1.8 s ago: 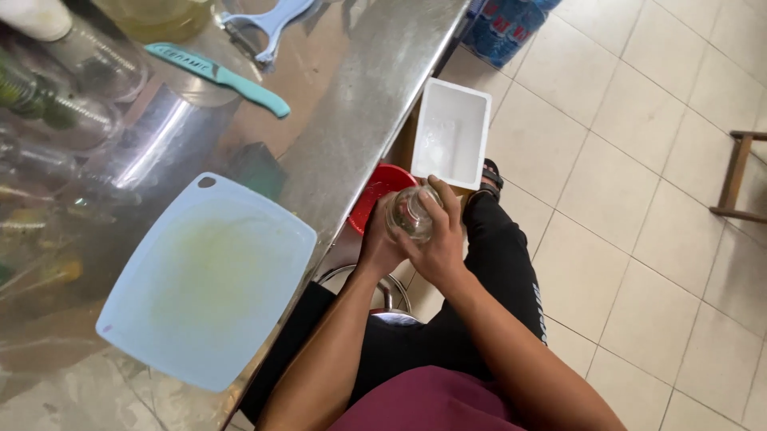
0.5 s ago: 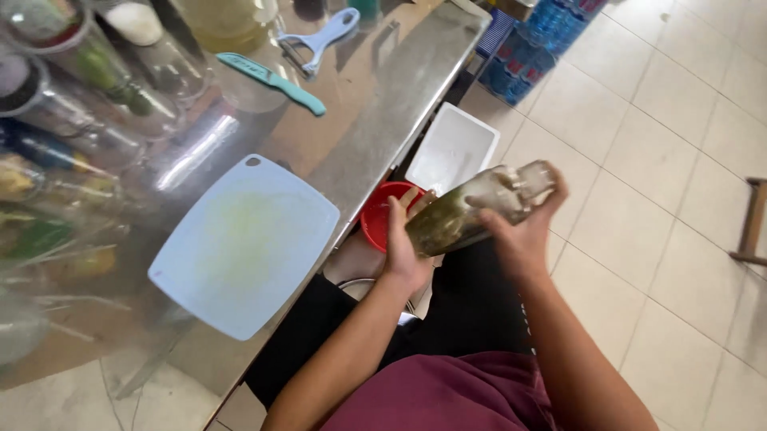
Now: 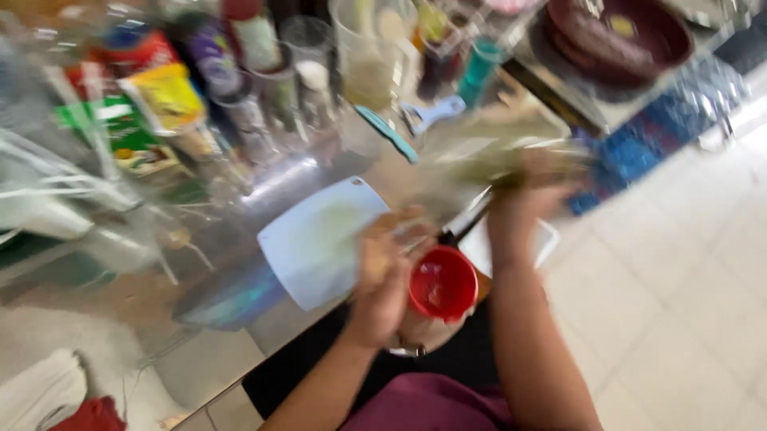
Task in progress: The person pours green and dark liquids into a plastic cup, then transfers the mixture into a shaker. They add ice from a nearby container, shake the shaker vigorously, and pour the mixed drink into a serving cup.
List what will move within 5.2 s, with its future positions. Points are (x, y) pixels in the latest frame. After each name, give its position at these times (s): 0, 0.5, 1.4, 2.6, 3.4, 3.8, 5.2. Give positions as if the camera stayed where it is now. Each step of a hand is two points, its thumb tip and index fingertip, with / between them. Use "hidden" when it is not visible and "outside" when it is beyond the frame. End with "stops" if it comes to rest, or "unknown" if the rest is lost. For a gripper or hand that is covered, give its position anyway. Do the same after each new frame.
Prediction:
clear plastic cocktail shaker: (503, 156) (365, 122) (269, 193) (275, 206) (319, 193) (356, 127) (318, 150)
small clear shaker cap: hidden hidden (312, 146) hidden hidden (403, 84) (385, 95)
left hand: (403, 262)/(396, 219) (236, 304)/(209, 276) (205, 316)/(169, 293) (214, 313)/(193, 293) (220, 304)/(202, 279) (206, 305)/(174, 289) (231, 304)/(198, 286)
right hand: (550, 157)/(570, 147) (389, 134)/(413, 131) (305, 141)/(323, 125) (287, 170)/(307, 140) (356, 147)/(357, 133) (350, 117)/(433, 74) (298, 129)/(400, 74)

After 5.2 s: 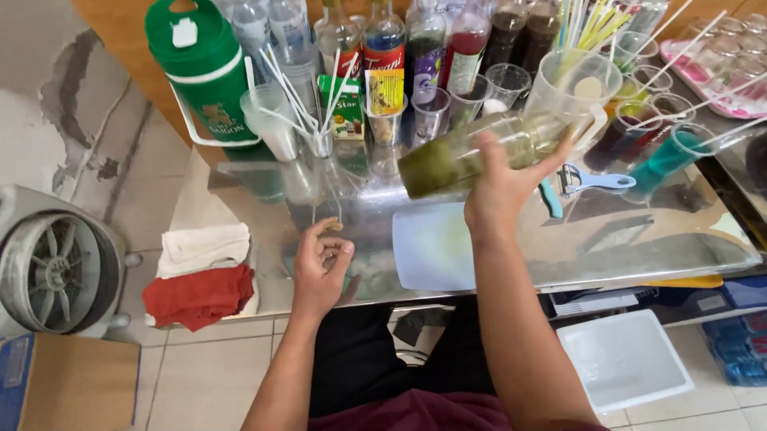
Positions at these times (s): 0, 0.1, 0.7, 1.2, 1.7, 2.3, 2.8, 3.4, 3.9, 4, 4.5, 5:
clear plastic cocktail shaker: (473, 156) (487, 143) (486, 107) (491, 120) (484, 129) (404, 168) (428, 186) (392, 194) (429, 198) (380, 201) (431, 202) (417, 203)
small clear shaker cap: (554, 132) (544, 114) (541, 76) (553, 88) (547, 104) (470, 167) (486, 174) (457, 182) (498, 196) (444, 182) (502, 196) (480, 182)
left hand: (348, 245)/(334, 221) (344, 242)/(329, 219) (330, 130)/(374, 124) (330, 137)/(370, 122) (360, 154)/(380, 133) (418, 185)/(351, 144) (417, 212)/(360, 185) (377, 213)/(337, 210) (409, 225)/(361, 202) (373, 219)/(334, 215) (419, 227)/(360, 208) (397, 236)/(348, 233)
right hand: (467, 134)/(575, 120) (461, 131)/(575, 109) (477, 99)/(555, 65) (495, 111)/(584, 98) (478, 120)/(559, 96) (483, 153)/(470, 152) (479, 166)/(478, 155) (458, 190)/(476, 172) (482, 197)/(497, 184) (451, 198)/(464, 180) (482, 194)/(499, 182) (481, 187)/(479, 174)

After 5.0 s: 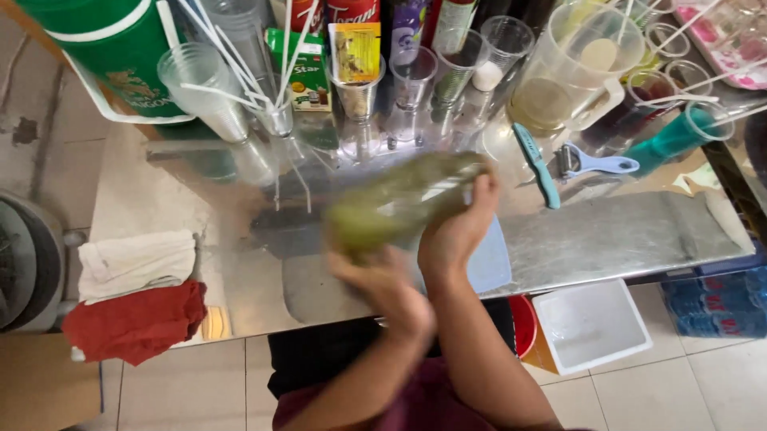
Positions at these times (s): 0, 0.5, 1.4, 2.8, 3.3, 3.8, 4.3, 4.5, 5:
clear plastic cocktail shaker: (405, 201) (358, 207) (422, 201) (466, 185) (525, 171) (457, 158) (477, 141) (466, 153) (453, 126)
small clear shaker cap: (479, 175) (443, 195) (491, 178) (544, 134) (530, 118) (516, 101) (533, 98) (540, 97) (530, 84)
left hand: (381, 244)/(322, 239) (350, 231)/(287, 230) (408, 266)/(354, 228) (405, 266)/(354, 210) (389, 246)/(343, 207) (391, 236)/(359, 202) (398, 234)/(365, 202) (391, 230)/(357, 200) (375, 219)/(346, 196)
right hand: (481, 182)/(478, 164) (446, 198)/(459, 177) (492, 184)/(484, 167) (516, 158)/(554, 115) (552, 126)/(508, 110) (471, 131)/(513, 83) (531, 102)/(521, 87) (499, 112)/(524, 80) (487, 89)/(522, 66)

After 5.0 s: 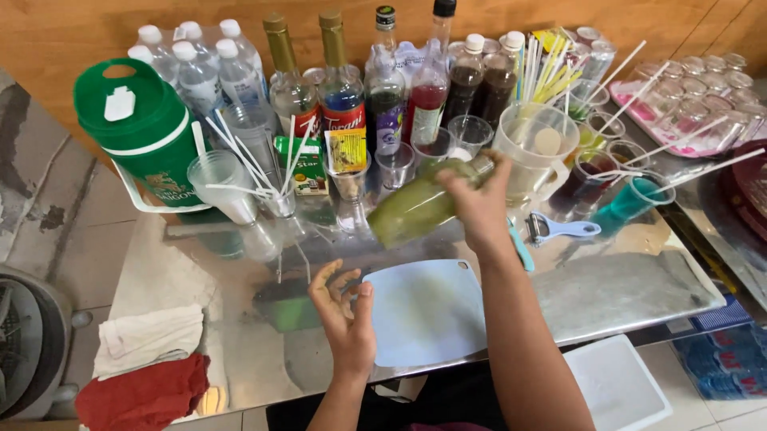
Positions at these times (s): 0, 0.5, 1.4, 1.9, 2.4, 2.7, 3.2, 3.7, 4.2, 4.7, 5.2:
clear plastic cocktail shaker: (425, 204) (420, 218) (396, 226) (424, 187) (400, 234) (420, 213) (407, 240) (365, 208) (365, 216) stops
small clear shaker cap: (483, 169) (469, 181) (451, 192) (454, 197) (456, 202) (459, 205) (464, 210) (365, 164) (362, 185) (364, 187) (363, 195)
left hand: (363, 287)/(337, 268) (360, 287)/(333, 268) (353, 282)/(327, 265) (340, 280)/(318, 265) (341, 280)/(317, 264) (335, 278)/(311, 262) (313, 278)/(291, 260) (369, 227)/(330, 174) (387, 243)/(355, 186) (383, 246)/(356, 185) (383, 248)/(363, 196)
right hand: (448, 175)/(476, 155) (448, 182)/(463, 165) (422, 186)/(452, 177) (455, 166)/(445, 169) (438, 183)/(470, 187) (466, 192)/(458, 190) (434, 212)/(458, 200) (343, 211)/(351, 157) (343, 203)/(362, 187) (365, 212)/(343, 181) (379, 194)/(348, 203)

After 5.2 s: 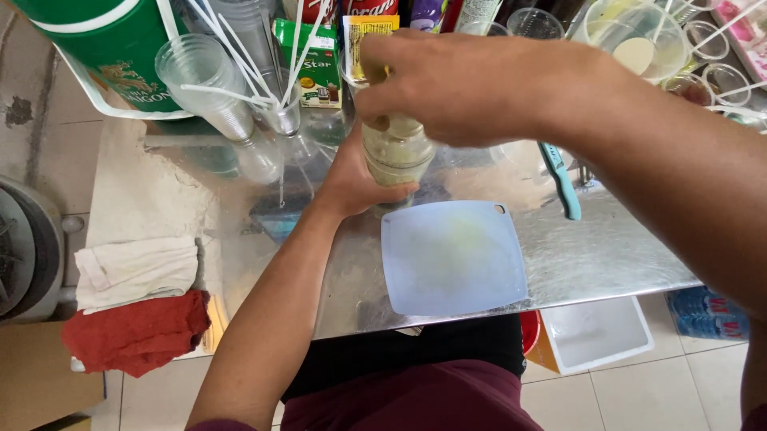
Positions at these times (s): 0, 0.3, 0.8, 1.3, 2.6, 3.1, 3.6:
clear plastic cocktail shaker: (397, 144) (401, 137) (401, 135) (389, 137) (376, 151) (374, 149) (397, 134)
small clear shaker cap: (404, 115) (416, 85) (474, 163) stops
left hand: (416, 184)/(394, 113) (418, 184)/(390, 106) (417, 191)/(390, 109) (428, 180)/(400, 101) (396, 182)/(375, 107) (391, 185)/(372, 106) (408, 192)/(367, 107)
right hand: (427, 115)/(384, 125) (424, 109)/(375, 69) (458, 181)/(481, 148) (353, 159)/(391, 85) (184, 98)/(186, 49) (169, 93)/(146, 12) unknown

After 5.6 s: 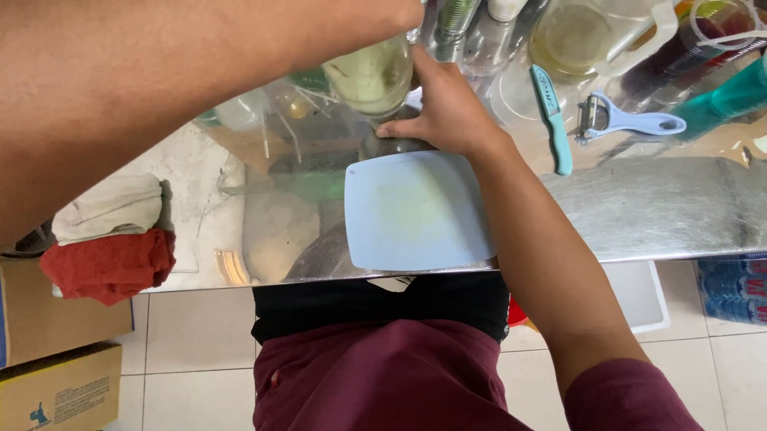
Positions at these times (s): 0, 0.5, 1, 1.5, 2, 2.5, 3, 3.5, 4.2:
clear plastic cocktail shaker: hidden hidden (380, 33) (382, 11) outside outside outside outside outside
clear plastic serving cup: (395, 120) (397, 116) (386, 117) (381, 117) (387, 108) (388, 108) (391, 106) (394, 103) (392, 97)
right hand: (378, 134)/(390, 61) (381, 136)/(400, 47) (362, 103)/(397, 9) (361, 96)/outside (383, 64)/outside (400, 55)/outside (415, 39)/outside (434, 26)/outside outside

